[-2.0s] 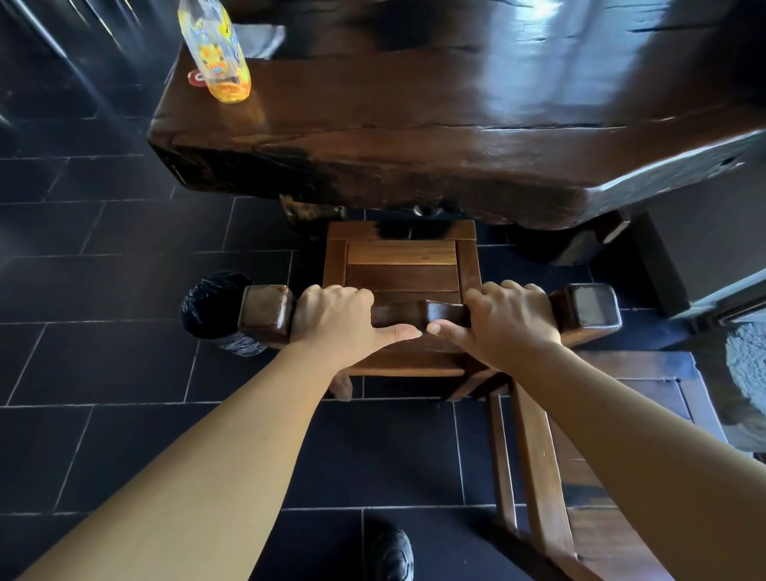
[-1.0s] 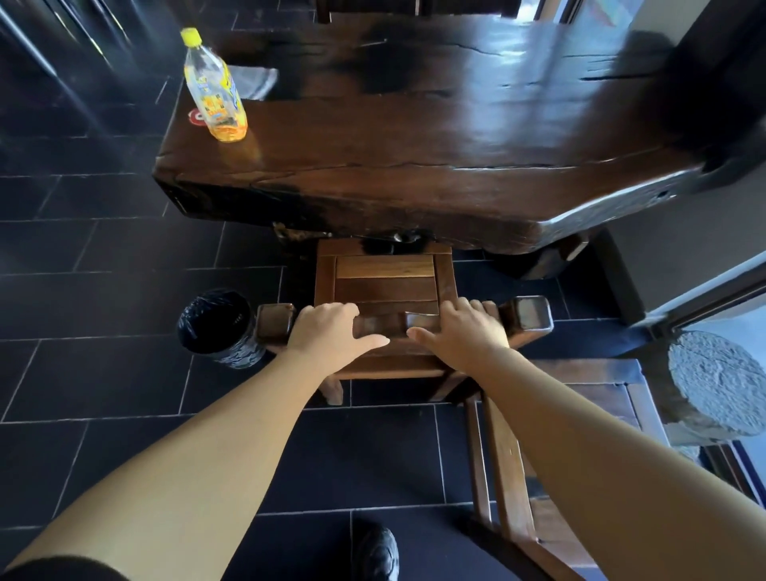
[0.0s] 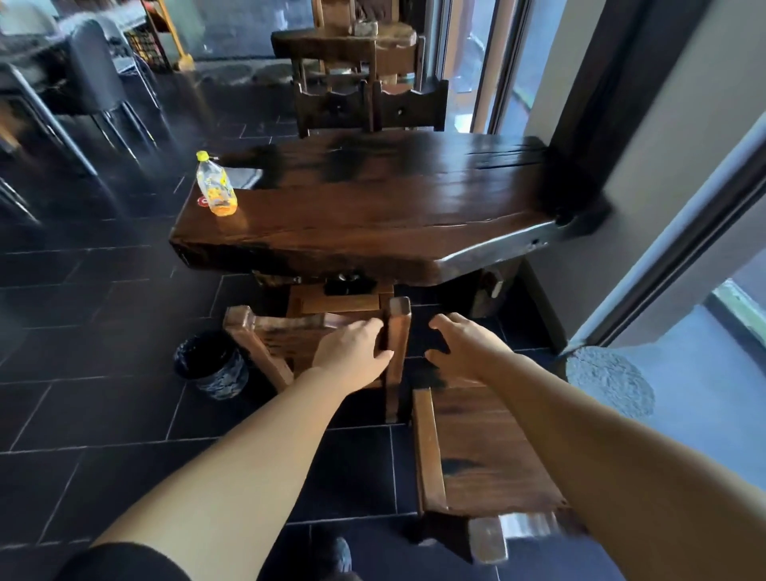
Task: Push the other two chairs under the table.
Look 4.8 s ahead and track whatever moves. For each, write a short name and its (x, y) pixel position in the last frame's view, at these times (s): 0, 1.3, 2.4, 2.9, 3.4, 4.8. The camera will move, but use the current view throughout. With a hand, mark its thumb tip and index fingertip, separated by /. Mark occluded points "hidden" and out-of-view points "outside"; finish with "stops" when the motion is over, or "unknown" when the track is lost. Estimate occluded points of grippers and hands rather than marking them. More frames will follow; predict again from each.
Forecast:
wooden chair with dark-stained seat: (491, 461) (491, 460) (485, 447) (483, 427) (473, 397) (460, 335)
left hand: (393, 345)/(383, 322) (590, 526)/(531, 489) (578, 491)/(522, 486) (562, 455)/(513, 453) (533, 402)/(489, 403) (497, 317)/(463, 318)
right hand: (426, 352)/(432, 324) (619, 519)/(609, 482) (589, 495)/(605, 481) (574, 458)/(585, 446) (545, 405)/(559, 401) (509, 316)/(521, 318)

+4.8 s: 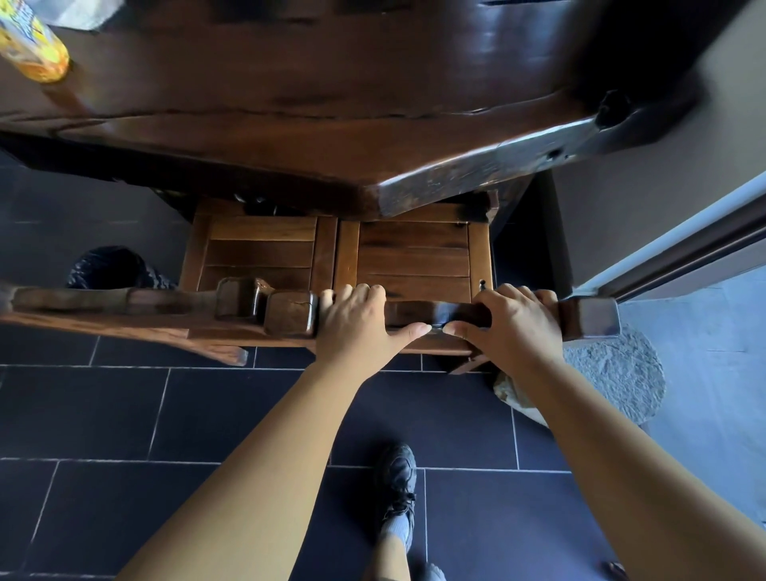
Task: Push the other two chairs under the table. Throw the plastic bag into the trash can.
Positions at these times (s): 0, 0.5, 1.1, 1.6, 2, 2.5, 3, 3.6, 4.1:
left hand: (426, 323)/(378, 308) (426, 316)/(375, 303) (424, 308)/(376, 288) (404, 327)/(376, 289) (405, 402)/(386, 330) outside/(405, 476) outside/(267, 556) outside outside
right hand: (446, 324)/(480, 313) (447, 317)/(480, 308) (444, 311)/(475, 300) (449, 328)/(468, 284) (501, 395)/(521, 315) outside/(621, 464) outside/(514, 497) outside outside

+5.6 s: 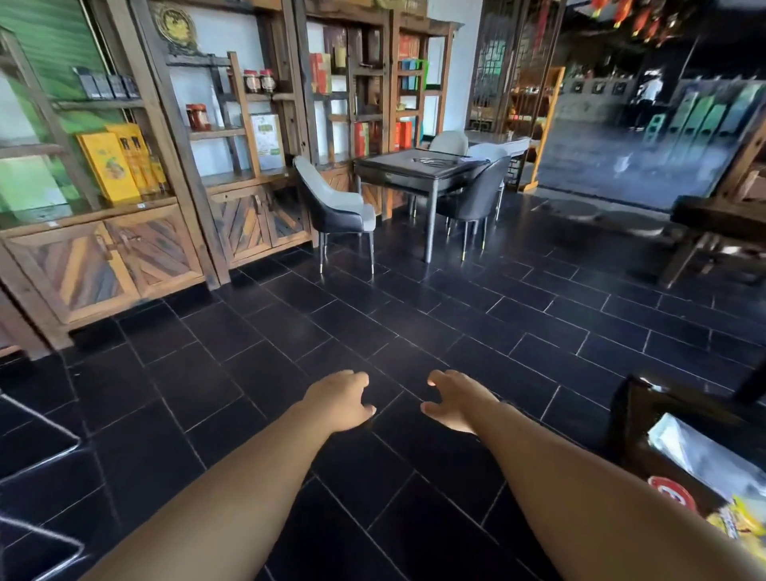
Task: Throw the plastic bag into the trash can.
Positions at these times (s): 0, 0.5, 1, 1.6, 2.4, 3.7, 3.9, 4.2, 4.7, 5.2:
clear plastic bag: (709, 461) (709, 461) (709, 461) (709, 461) (709, 461) (705, 459) (705, 454) (705, 441) (745, 408) (748, 384)
left hand: (376, 405)/(366, 382) (394, 304)/(391, 294) (477, 269)/(476, 262) (578, 264)/(582, 261) (687, 322)/(706, 327) (714, 445)/(719, 445) (711, 441)/(717, 439) (712, 425)/(718, 419) (752, 396)/(759, 395) (761, 376)/(765, 369)
right hand: (424, 404)/(430, 383) (428, 309)/(441, 301) (511, 281)/(523, 279) (606, 289)/(623, 295) (700, 358)/(718, 378) (689, 450)/(705, 473) (693, 450)/(708, 474) (707, 444)/(705, 466) (732, 405)/(736, 407) (734, 386)/(722, 386)

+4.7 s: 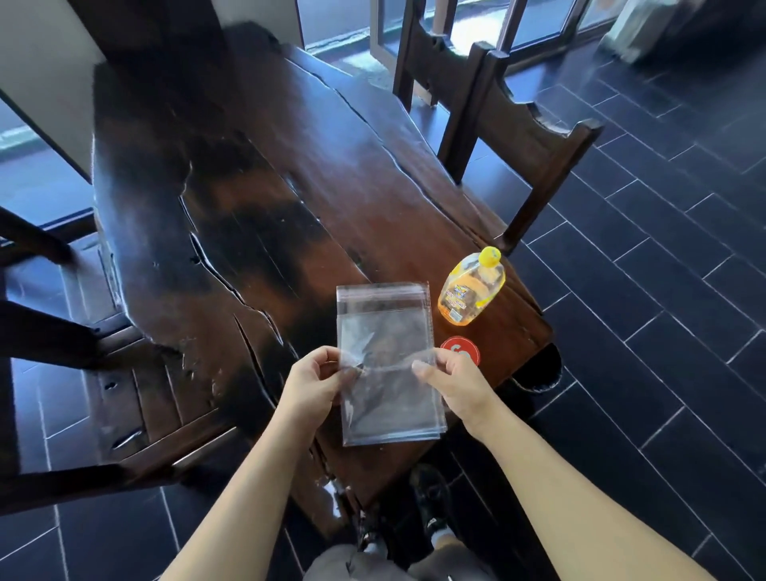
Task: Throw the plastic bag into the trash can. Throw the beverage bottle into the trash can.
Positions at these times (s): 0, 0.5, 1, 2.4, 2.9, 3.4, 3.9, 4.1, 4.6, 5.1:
clear plastic bag: (388, 363) (426, 357) (600, 341) (554, 373) (532, 373) (533, 366) (534, 374) stops
left hand: (357, 373)/(355, 368) (386, 363)/(380, 363) (551, 338)/(547, 338) (533, 371)/(534, 368) (515, 367)/(512, 366) (525, 367)/(514, 363) (565, 341)/(553, 336) (596, 329)/(580, 321) (662, 345)/(644, 327) (637, 351)/(617, 329)
right hand: (413, 366)/(405, 365) (463, 354)/(465, 367) (632, 342)/(629, 350) (570, 372)/(574, 375) (552, 375)/(556, 376) (554, 371)/(556, 375) (588, 349)/(590, 351) (619, 334)/(621, 331) (694, 337)/(696, 329) (674, 337)/(672, 324)

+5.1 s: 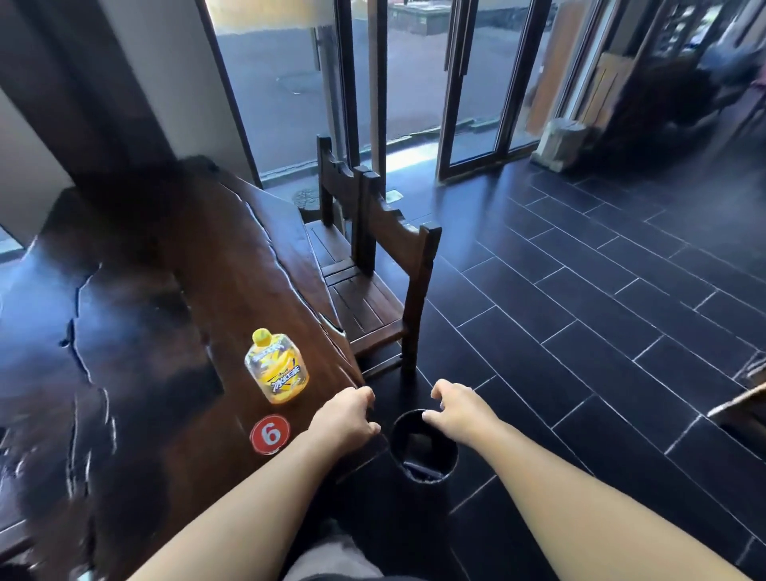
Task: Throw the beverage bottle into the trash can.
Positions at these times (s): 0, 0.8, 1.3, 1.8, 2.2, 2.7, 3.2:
beverage bottle with yellow cap: (276, 367) (276, 367) (282, 367) (289, 360) (340, 353) (441, 358) (443, 405)
left hand: (382, 425)/(375, 403) (252, 393)/(237, 374) (268, 386)/(246, 351) (277, 372)/(265, 343) (327, 364)/(320, 333) (435, 371)/(427, 336) (442, 411)/(432, 380)
right hand: (422, 412)/(433, 400) (282, 367)/(303, 343) (263, 356)/(289, 335) (268, 341)/(292, 329) (325, 333)/(349, 325) (444, 339)/(456, 324) (444, 396)/(453, 379)

